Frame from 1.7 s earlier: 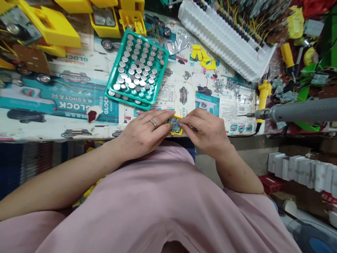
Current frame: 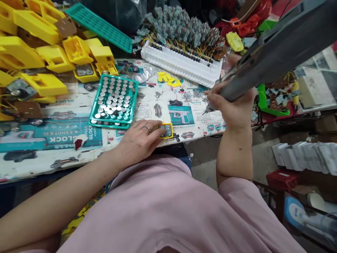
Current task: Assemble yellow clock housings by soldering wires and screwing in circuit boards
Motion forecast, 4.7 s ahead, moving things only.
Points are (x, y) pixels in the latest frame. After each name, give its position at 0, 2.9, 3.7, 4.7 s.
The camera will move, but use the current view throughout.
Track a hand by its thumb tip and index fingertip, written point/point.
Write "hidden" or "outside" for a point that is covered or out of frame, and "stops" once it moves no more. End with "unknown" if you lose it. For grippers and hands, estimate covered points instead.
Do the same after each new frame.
grey electric screwdriver: (266, 60) (226, 97) (222, 95) (223, 95)
right hand: (212, 100)/(214, 83) (184, 97)/(194, 65) (191, 95)/(204, 68) (181, 102)/(185, 62)

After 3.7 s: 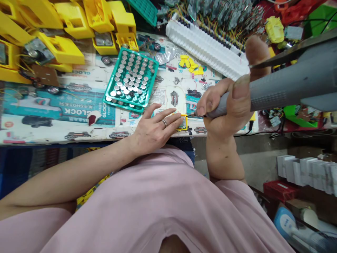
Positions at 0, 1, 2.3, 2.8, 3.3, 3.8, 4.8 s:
small yellow clock housing with circuit board: (181, 122) (181, 122) (181, 124) (181, 123) (173, 110) (150, 115) hidden
grey electric screwdriver: hidden (274, 89) (292, 72) (304, 82) hidden hidden hidden
left hand: (173, 128)/(186, 123) (172, 128)/(182, 123) (172, 127)/(184, 124) (171, 129)/(181, 126) (162, 105)/(176, 104) (139, 111)/(159, 106) unknown
right hand: (239, 82)/(262, 48) (219, 90)/(225, 43) (240, 64)/(249, 19) (254, 77)/(240, 75) (190, 131)/(190, 120) (153, 130)/(152, 103) (144, 131)/(138, 124)

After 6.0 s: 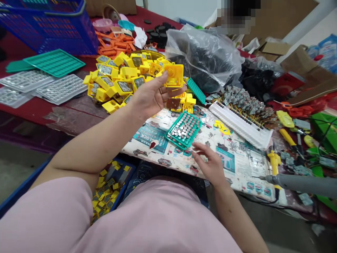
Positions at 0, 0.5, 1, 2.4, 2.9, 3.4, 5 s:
yellow clock housing with wired circuit board: (173, 75) (191, 118) (204, 140) (211, 159) (212, 158) (210, 157) (209, 157)
yellow soldering gun: (274, 161) (274, 161) (274, 161) (274, 161) (274, 161) (274, 161) outside
left hand: (165, 72)/(176, 75) (185, 114)/(194, 114) (198, 132)/(206, 135) (214, 161)/(208, 142) (209, 157)/(205, 166) (202, 157)/(202, 161) (208, 155)/(208, 157)
right hand: (192, 152)/(193, 143) (192, 145)/(194, 141) (218, 152)/(213, 152) (228, 169)/(224, 164) (208, 175)/(199, 166) (298, 210)/(265, 195) outside/(308, 234)

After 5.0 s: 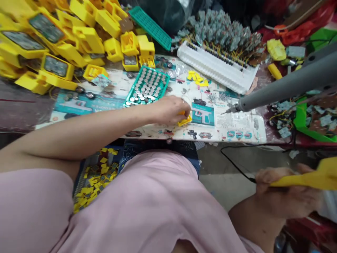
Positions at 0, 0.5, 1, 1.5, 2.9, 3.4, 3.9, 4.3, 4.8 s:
yellow clock housing with wired circuit board: (184, 119) (181, 119) (178, 118) (173, 118) (171, 122) (172, 122) (173, 123) (177, 128) (178, 128)
yellow soldering gun: (316, 178) (198, 93) (192, 73) (207, 100) (197, 100) (200, 113) (204, 126) (204, 129) (202, 129)
left hand: (182, 117)/(183, 119) (202, 117)/(203, 107) (207, 84)/(210, 94) (161, 113)/(167, 113) (163, 117)/(165, 118) (167, 114)/(164, 116) (167, 116)/(166, 118) (171, 119)/(169, 121) (172, 121)/(172, 121)
right hand: (291, 180)/(277, 164) (200, 121)/(206, 103) (193, 131)/(207, 109) (211, 136)/(222, 97) (180, 132)/(184, 120) unknown

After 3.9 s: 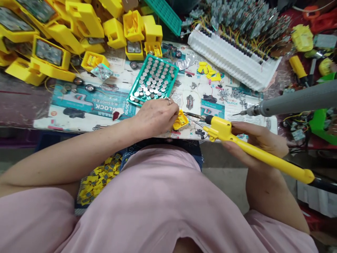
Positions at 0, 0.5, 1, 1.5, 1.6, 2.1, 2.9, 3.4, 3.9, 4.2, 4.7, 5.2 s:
yellow clock housing with wired circuit board: (181, 120) (184, 125) (185, 126) (186, 126) (185, 126) (186, 125) (187, 127) (187, 125) (186, 125) (186, 123) (175, 109) (169, 114)
yellow soldering gun: (221, 130) (222, 134) (220, 135) (219, 135) (218, 135) (229, 136) (220, 136) (227, 135) (234, 131) (239, 128) (227, 121) (222, 122)
left hand: (174, 113)/(173, 114) (179, 116)/(175, 117) (179, 117)/(178, 118) (180, 117)/(178, 118) (180, 118)/(179, 117) (178, 118)/(178, 118) (181, 117)/(179, 118) (181, 120)/(179, 120) (180, 119)/(178, 118) (188, 125)/(187, 115) (171, 102)/(185, 106) (166, 109)/(183, 116)
right hand: (220, 142)/(230, 126) (223, 148)/(233, 142) unknown

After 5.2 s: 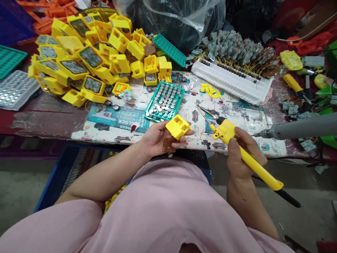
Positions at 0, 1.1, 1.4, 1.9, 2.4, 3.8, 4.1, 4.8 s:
yellow clock housing with wired circuit board: (178, 126) (134, 129) stops
yellow soldering gun: (225, 132) (223, 124) (231, 121) (218, 123) (214, 122) (231, 128) (233, 147) (214, 146)
yellow clock housing with wired circuit board: hidden outside (191, 101) (197, 136) (196, 135) (190, 133) stops
left hand: (176, 122)/(190, 128) outside (196, 104)/(189, 99) (183, 135)/(189, 128) (184, 148)/(182, 148) (181, 128)/(179, 129) stops
right hand: (227, 141)/(233, 130) (220, 133)/(231, 124) (221, 136)/(227, 122) (197, 148)/(204, 135) (197, 145)/(202, 132) (212, 152)/(214, 137) (233, 160)/(245, 141) (215, 161)/(220, 155)

